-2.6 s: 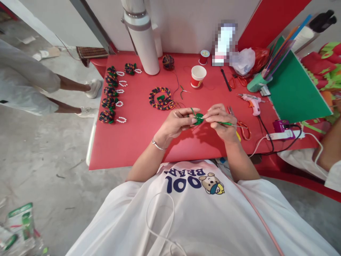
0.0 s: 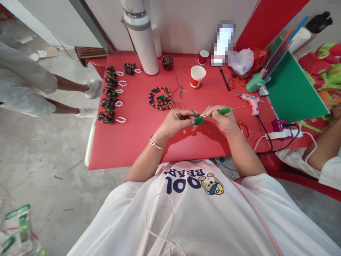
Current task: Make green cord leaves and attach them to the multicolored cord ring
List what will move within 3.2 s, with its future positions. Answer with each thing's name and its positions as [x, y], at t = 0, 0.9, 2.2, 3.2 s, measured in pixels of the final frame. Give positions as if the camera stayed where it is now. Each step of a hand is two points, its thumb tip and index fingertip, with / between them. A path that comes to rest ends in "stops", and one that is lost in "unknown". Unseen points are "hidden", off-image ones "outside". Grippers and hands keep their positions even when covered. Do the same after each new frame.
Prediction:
green-handled crochet hook: [222, 112] [223, 112] [224, 112] [215, 132]
right hand: [212, 113]/[206, 114] [213, 113]/[207, 115] [214, 114]/[208, 117] [197, 128]/[196, 125]

